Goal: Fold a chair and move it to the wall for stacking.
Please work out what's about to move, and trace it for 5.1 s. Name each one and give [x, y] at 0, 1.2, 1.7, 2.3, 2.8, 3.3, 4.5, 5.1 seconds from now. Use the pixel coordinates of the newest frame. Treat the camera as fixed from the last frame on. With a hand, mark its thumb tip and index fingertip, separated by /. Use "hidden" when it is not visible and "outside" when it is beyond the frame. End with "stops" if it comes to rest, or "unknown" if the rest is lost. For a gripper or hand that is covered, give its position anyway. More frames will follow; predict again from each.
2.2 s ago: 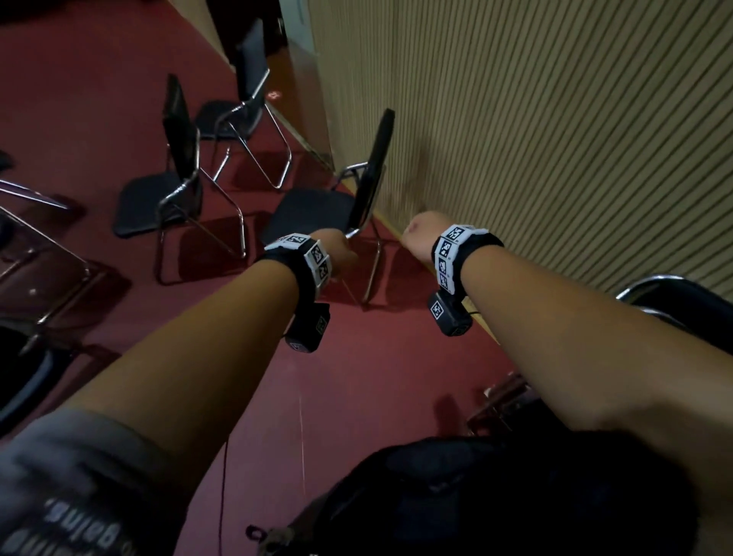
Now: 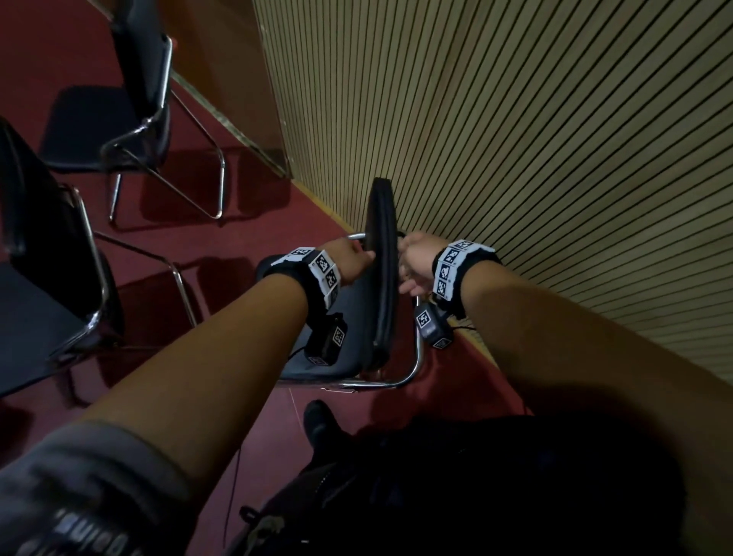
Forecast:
black folding chair with chrome frame: [361, 298] [358, 286] [355, 285] [305, 284] [291, 278] [266, 275] [393, 296] [406, 306]
left hand: [371, 252]/[363, 265] [337, 268]/[317, 255] [341, 271]/[321, 255] [338, 281]/[313, 260] [328, 281]/[306, 262] [293, 272]/[269, 259] [424, 313]/[418, 302] [356, 315]/[329, 273]
right hand: [407, 261]/[396, 256] [407, 293]/[414, 298] [395, 295]/[403, 300] [341, 235]/[336, 274] [308, 223]/[310, 259] [262, 217]/[288, 252] [435, 241]/[454, 270] [457, 246]/[477, 273]

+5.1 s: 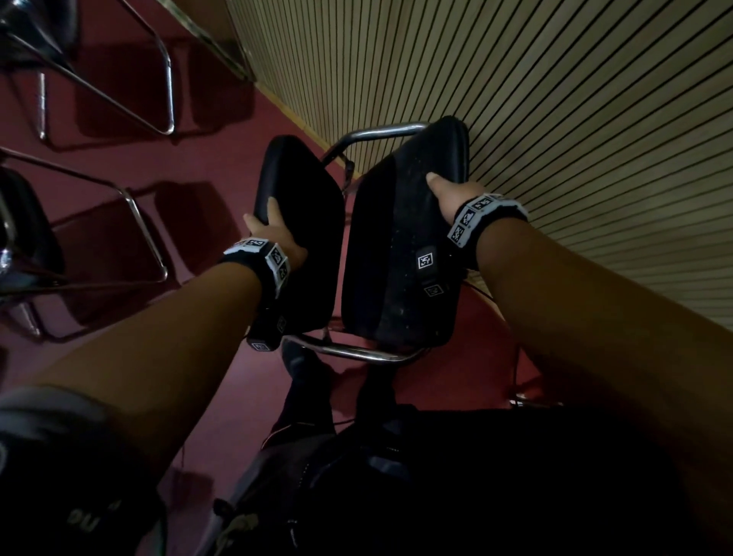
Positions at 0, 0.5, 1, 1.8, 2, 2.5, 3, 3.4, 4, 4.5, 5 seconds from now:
black folding chair with chrome frame: [357, 243] [401, 243] [421, 242] [414, 205] [415, 210] [449, 281] [491, 496] outside outside outside outside
left hand: [303, 253]/[269, 202] [366, 261]/[356, 216] [394, 212]/[387, 197] [410, 139]/[451, 91] [421, 158]/[434, 124] [483, 259]/[518, 230] [531, 491]/[566, 468] outside outside outside outside
right hand: [423, 166]/[451, 201] [453, 147]/[456, 191] [477, 147]/[489, 192] [432, 100]/[441, 143] [447, 155]/[463, 171] [472, 304]/[497, 311] [494, 538]/[521, 527] outside outside outside outside

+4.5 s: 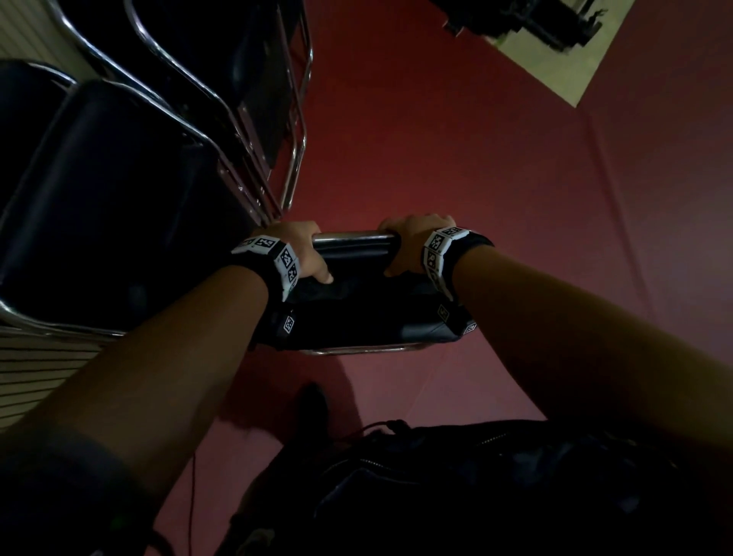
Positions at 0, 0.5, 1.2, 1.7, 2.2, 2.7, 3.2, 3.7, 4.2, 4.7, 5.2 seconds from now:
black folding chair with chrome frame: [364, 298] [367, 262] [455, 129] [441, 33] outside outside outside outside outside outside [264, 83]
left hand: [334, 281]/[318, 246] [341, 245]/[323, 215] [442, 104]/[420, 90] [424, 14]/outside outside outside outside outside outside outside outside
right hand: [382, 274]/[380, 238] [380, 230]/[377, 200] [474, 106]/[457, 89] [461, 10]/outside outside outside outside outside outside outside outside

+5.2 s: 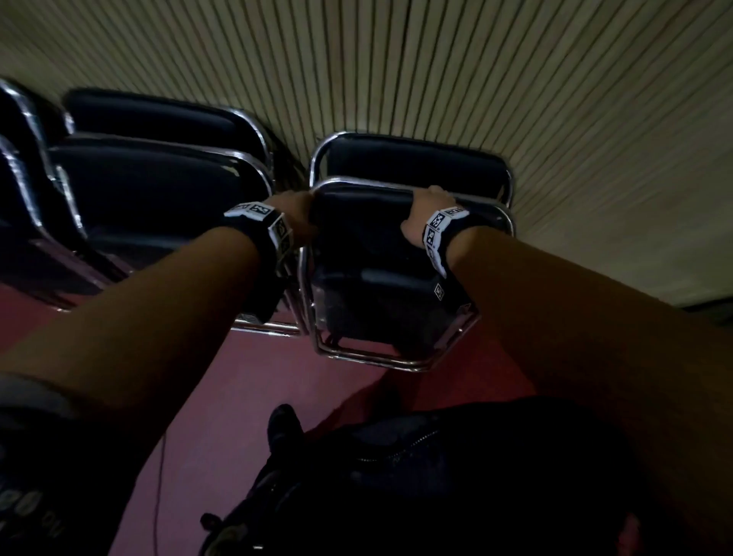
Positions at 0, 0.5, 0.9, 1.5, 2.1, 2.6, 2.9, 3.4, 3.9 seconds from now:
left hand: [324, 230]/[319, 209] [184, 272]/[178, 265] outside outside outside outside outside outside outside
right hand: [408, 221]/[418, 202] [205, 241]/[225, 249] outside outside outside outside outside outside outside

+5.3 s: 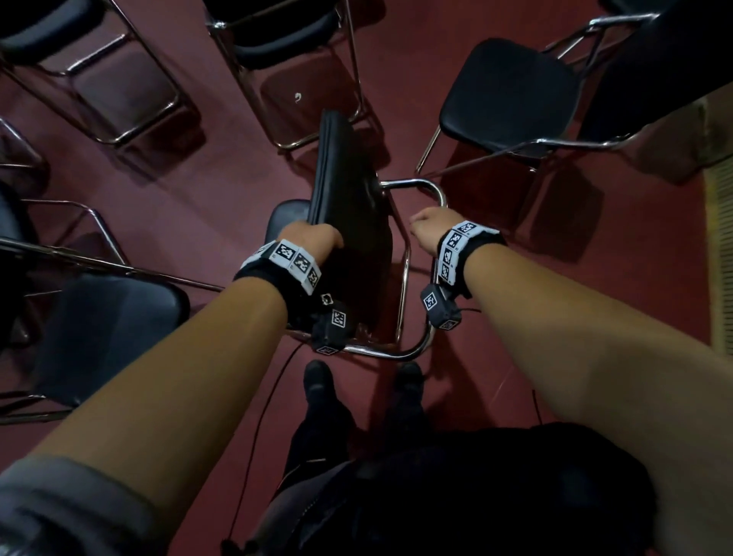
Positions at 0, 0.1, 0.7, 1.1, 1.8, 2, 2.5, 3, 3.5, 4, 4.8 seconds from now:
black folding chair with chrome frame: [355, 241] [351, 236] [346, 243] [326, 246] [303, 251] [301, 250] [283, 244] [299, 245] [358, 253] [412, 256] [454, 267]
left hand: [344, 241]/[330, 238] [336, 237]/[320, 241] [325, 236]/[309, 240] [310, 253]/[294, 247] [317, 263]/[290, 254] [324, 266]/[293, 246] [280, 255]/[258, 245] [274, 221]/[294, 246] [407, 275]/[406, 264] [405, 273]/[397, 268] [408, 276]/[399, 264]
right hand: [413, 225]/[411, 236] [421, 243]/[424, 253] [408, 255]/[423, 270] [381, 239]/[381, 261] [269, 196]/[303, 233] [268, 204]/[312, 228] [220, 196]/[273, 222] [255, 199]/[281, 222] [413, 203]/[431, 221] [497, 231]/[509, 244] [499, 219]/[526, 237]

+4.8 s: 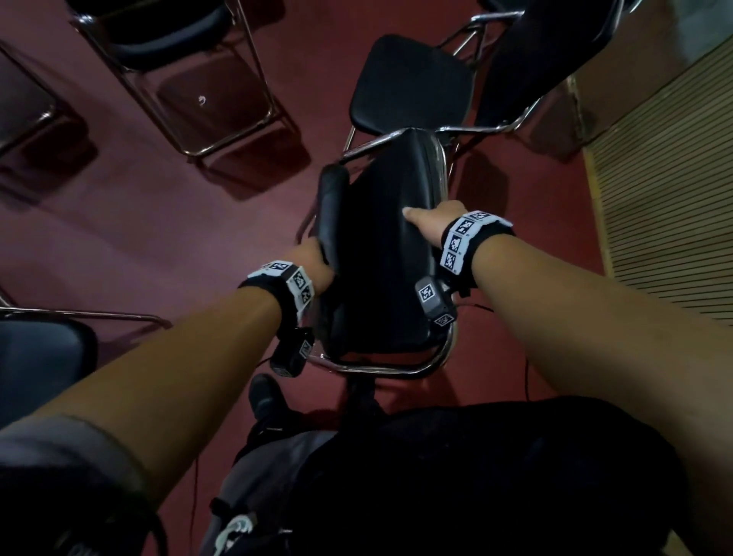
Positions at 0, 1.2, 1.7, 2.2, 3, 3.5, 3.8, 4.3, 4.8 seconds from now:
black folding chair with chrome frame: [384, 258] [406, 199] [409, 223] [470, 363] outside outside outside outside outside
left hand: [328, 270]/[318, 260] [391, 115]/[404, 92] [424, 185]/[453, 147] [509, 351]/[553, 325] outside outside outside outside outside
right hand: [403, 202]/[433, 217] [434, 115]/[455, 154] [436, 215]/[469, 215] [489, 393]/[533, 402] outside outside outside outside outside

